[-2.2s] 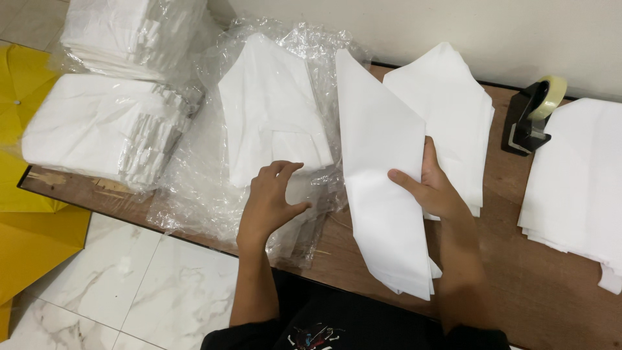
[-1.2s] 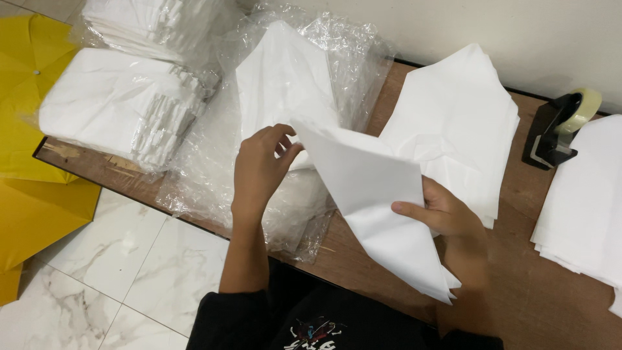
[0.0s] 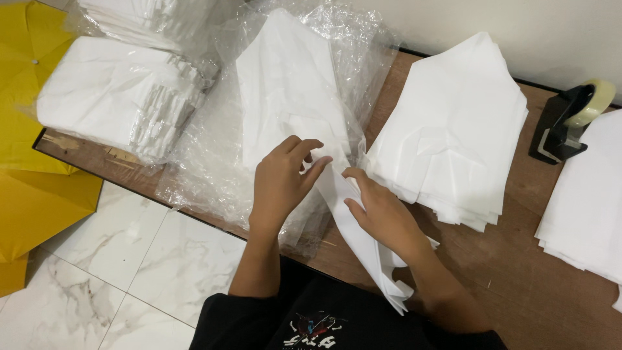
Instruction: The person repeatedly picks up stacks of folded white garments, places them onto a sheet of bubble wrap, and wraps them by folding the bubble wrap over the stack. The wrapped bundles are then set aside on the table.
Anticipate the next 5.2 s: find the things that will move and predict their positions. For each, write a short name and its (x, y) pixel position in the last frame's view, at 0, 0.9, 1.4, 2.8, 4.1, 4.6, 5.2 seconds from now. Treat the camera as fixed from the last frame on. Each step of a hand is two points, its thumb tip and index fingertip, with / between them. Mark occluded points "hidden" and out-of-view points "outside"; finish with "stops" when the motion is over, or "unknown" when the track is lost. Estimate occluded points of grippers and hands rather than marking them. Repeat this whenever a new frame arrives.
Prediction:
stack of white fabric pieces: (342, 199) (319, 187) (319, 170) (303, 126) (292, 117) (291, 107) (290, 100)
clear plastic bag: (294, 102) (296, 111) stops
left hand: (327, 158)/(321, 147) (344, 293)/(350, 215) (332, 272)/(345, 192) (322, 199)/(335, 169) (309, 207)/(300, 158) (306, 183)/(311, 162) (313, 188)/(315, 182)
right hand: (349, 205)/(346, 175) (365, 183)/(366, 154) (372, 169)/(377, 141) (357, 192)/(358, 163) (320, 195)/(311, 167) (317, 183)/(315, 185) (304, 183)/(288, 162)

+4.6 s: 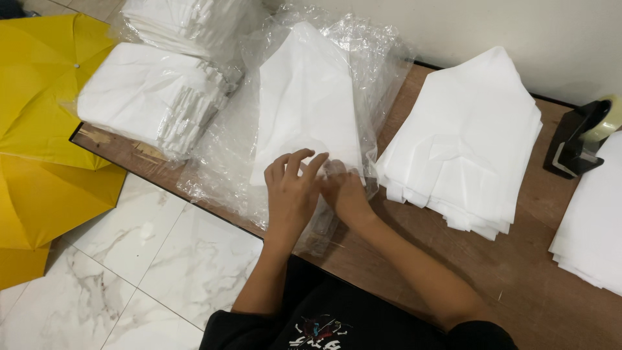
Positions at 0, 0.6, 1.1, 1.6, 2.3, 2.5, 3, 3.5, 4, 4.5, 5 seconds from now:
stack of white fabric pieces: (466, 139) (466, 139) (466, 139) (466, 139) (466, 139) (466, 139) (466, 139) (466, 139) (466, 139) (478, 131) (502, 123)
left hand: (318, 178)/(324, 157) (325, 182)/(326, 176) (326, 186)/(329, 181) (363, 247)/(361, 246) (319, 166)/(312, 142) (320, 164)/(315, 143) (318, 162)/(314, 141) (387, 266)/(390, 227) (420, 160)/(402, 138) (422, 160)/(450, 141) (430, 173)/(463, 173)
right hand: (329, 182)/(327, 184) (316, 182)/(302, 162) (308, 172)/(295, 151) (330, 159)/(303, 151) (324, 166)/(318, 137) (326, 167)/(319, 144) (333, 219)/(337, 198) (406, 146)/(434, 121) (435, 144)/(452, 127) (458, 145)/(528, 141) (513, 142)/(569, 141)

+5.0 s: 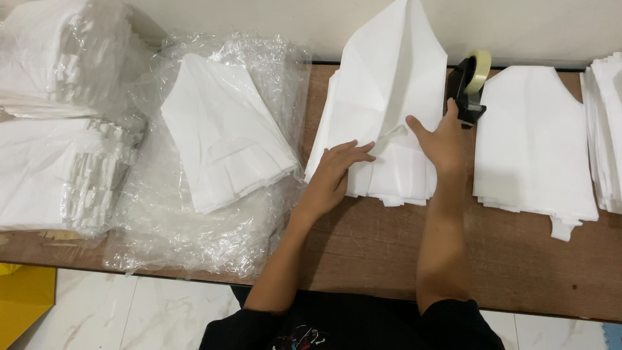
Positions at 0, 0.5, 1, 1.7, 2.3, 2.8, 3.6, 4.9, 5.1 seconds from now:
stack of white fabric pieces: (394, 102) (406, 88) (394, 94) (372, 113) (371, 126) (376, 126) (396, 126) (304, 227) (285, 209)
clear plastic bag: (231, 146) (231, 146) (231, 146) (231, 146) (231, 146) (231, 146) (231, 146) (223, 133) (219, 134)
left hand: (347, 167)/(373, 159) (340, 151)/(309, 119) (334, 140)/(336, 123) (358, 144)/(316, 105) (365, 162)/(334, 117) (392, 179)/(373, 128) (389, 187)/(354, 132) (260, 163)/(246, 162) (262, 162)/(254, 156)
right hand: (410, 115)/(453, 101) (447, 103)/(461, 84) (419, 130)/(452, 80) (392, 157)/(441, 88) (385, 157)/(414, 105) (399, 140)/(410, 113) (404, 134)/(426, 93) (317, 226)/(281, 192) (286, 218)/(265, 188)

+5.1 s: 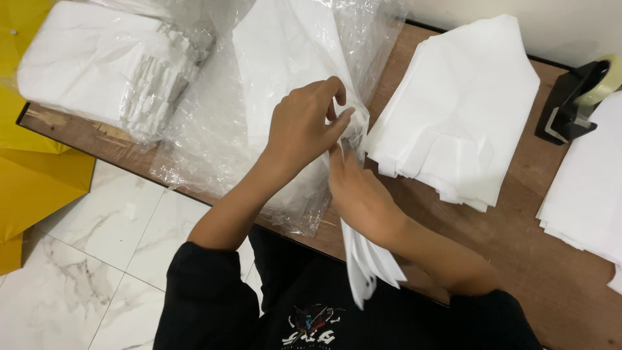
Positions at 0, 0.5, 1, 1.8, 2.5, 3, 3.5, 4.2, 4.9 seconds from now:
stack of white fabric pieces: (348, 170) (314, 129) (311, 124) (309, 110) (294, 73) (292, 61) (288, 56) (308, 61) (308, 61)
left hand: (347, 113)/(340, 104) (343, 148)/(344, 136) (325, 263)/(346, 209) (327, 207)/(344, 179) (313, 163)/(318, 139) (304, 144)/(310, 118) (309, 140)/(307, 113) (309, 147)/(294, 118) (458, 190)/(470, 149)
right hand: (347, 180)/(333, 142) (314, 155)/(325, 123) (324, 135)/(343, 94) (342, 119)/(347, 87) (329, 159)/(329, 127) (331, 147)/(328, 122) (306, 124)/(308, 98) (356, 190)/(346, 177) (497, 147)/(526, 144)

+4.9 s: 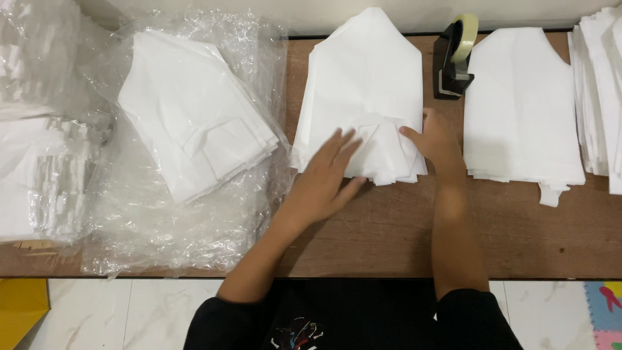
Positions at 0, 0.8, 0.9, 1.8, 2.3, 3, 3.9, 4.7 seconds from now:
stack of white fabric pieces: (367, 97) (368, 111) (369, 109) (370, 107) (379, 116) (383, 113) (397, 134) (339, 224)
left hand: (365, 181)/(361, 142) (360, 187)/(374, 150) (352, 166)/(338, 143) (337, 156)/(303, 113) (343, 178)/(348, 131) (370, 203)/(391, 172) (336, 204)/(339, 175) (221, 175)/(208, 173)
right hand: (400, 125)/(424, 112) (408, 136)/(425, 109) (410, 136)/(423, 110) (413, 125)/(423, 92) (388, 140)/(417, 129) (397, 121)/(402, 106) (387, 127)/(410, 82) (329, 218)/(295, 190)

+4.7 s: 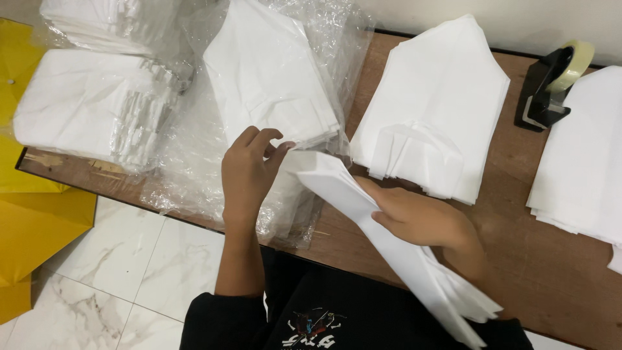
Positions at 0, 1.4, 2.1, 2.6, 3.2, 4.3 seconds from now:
stack of white fabric pieces: (384, 224) (294, 154) (276, 127) (280, 118) (263, 86) (262, 78)
clear plastic bag: (277, 89) (271, 96) (271, 96) (271, 96) (261, 95) (264, 91)
left hand: (289, 145)/(280, 139) (270, 171)/(264, 162) (289, 193)/(248, 165) (308, 227)/(302, 184) (305, 176)/(308, 171) (312, 181)/(316, 176)
right hand: (384, 214)/(355, 177) (326, 167)/(340, 117) (323, 156)/(325, 118) (299, 158)/(296, 135) (254, 127)/(255, 96) (248, 108)/(248, 76)

